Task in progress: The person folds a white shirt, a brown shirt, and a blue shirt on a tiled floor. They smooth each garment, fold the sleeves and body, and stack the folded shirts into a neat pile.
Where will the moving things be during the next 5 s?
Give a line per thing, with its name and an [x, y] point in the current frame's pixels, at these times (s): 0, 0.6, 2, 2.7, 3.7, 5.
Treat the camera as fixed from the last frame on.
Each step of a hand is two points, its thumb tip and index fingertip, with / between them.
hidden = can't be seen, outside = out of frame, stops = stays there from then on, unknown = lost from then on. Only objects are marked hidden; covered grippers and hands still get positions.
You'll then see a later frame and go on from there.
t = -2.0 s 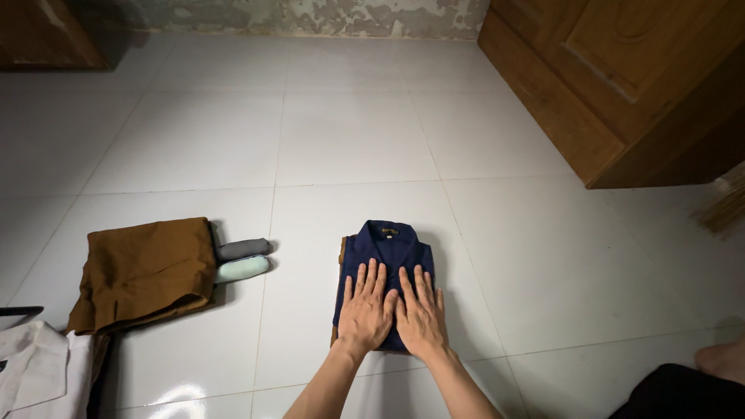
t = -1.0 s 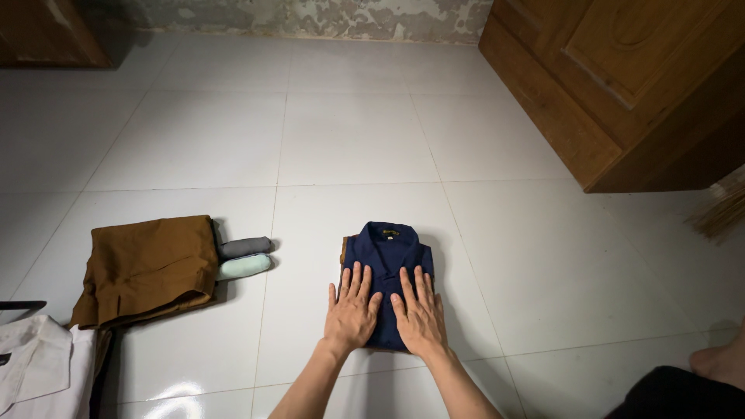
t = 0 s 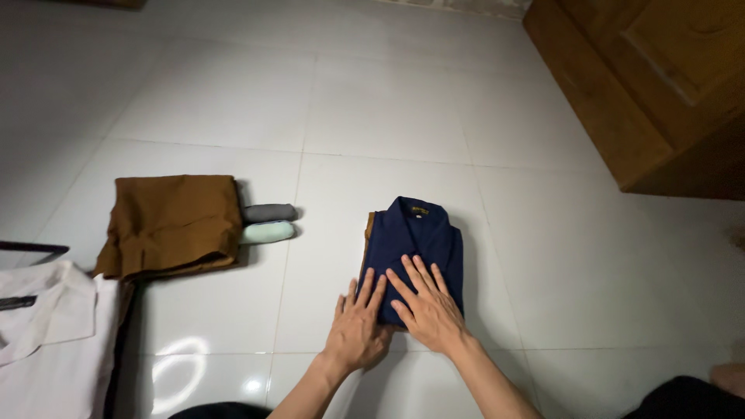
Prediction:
folded white collared shirt: [47, 353] [47, 353] [47, 353] [47, 353] outside outside
left hand: [387, 333]/[379, 278] [374, 283]/[365, 278] [372, 291]/[382, 268] [396, 307]/[391, 274] outside outside
right hand: [395, 303]/[390, 271] [424, 200]/[429, 208] [427, 243]/[428, 239] [402, 273]/[395, 244] [94, 385]/[121, 368] [188, 373]/[186, 351]

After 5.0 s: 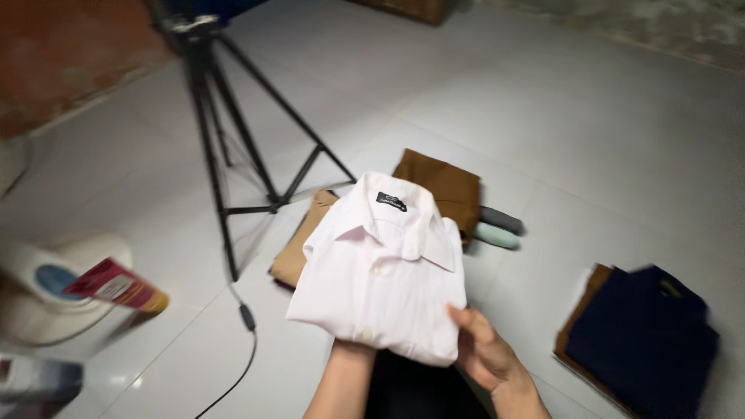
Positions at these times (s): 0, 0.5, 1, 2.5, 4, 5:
folded white collared shirt: [382, 270] [660, 326] [665, 364] [680, 361] [674, 357] [660, 356]
left hand: [343, 253]/[378, 231] [584, 248]/[624, 251] [615, 316]/[608, 308] [698, 331]/[700, 316] [688, 334]/[674, 327] [693, 302]/[693, 277]
right hand: [456, 302]/[435, 289] [729, 339]/[713, 317] [714, 386]/[732, 380] [718, 368]/[716, 350] [706, 355]/[727, 352] [697, 363]/[699, 329]

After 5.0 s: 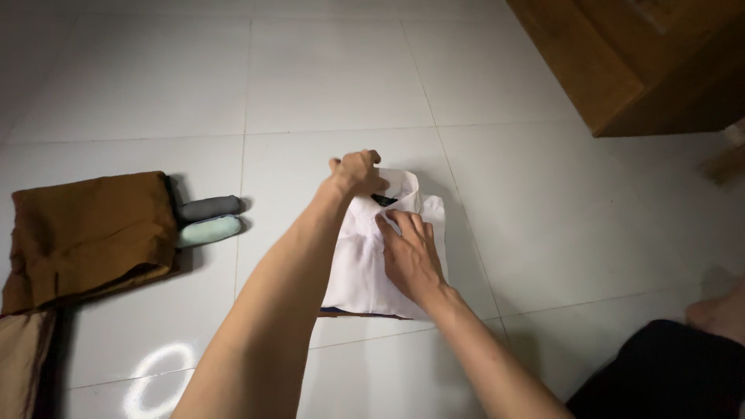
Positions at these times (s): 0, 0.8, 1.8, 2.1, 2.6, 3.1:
left hand: [383, 184]/[376, 161] [344, 202]/[329, 201] [329, 257]/[330, 264] [321, 256]/[335, 262] [332, 289]/[328, 298] [344, 267]/[328, 231]
right hand: [392, 246]/[379, 218] [376, 249]/[377, 216] [372, 256]/[380, 218] stops

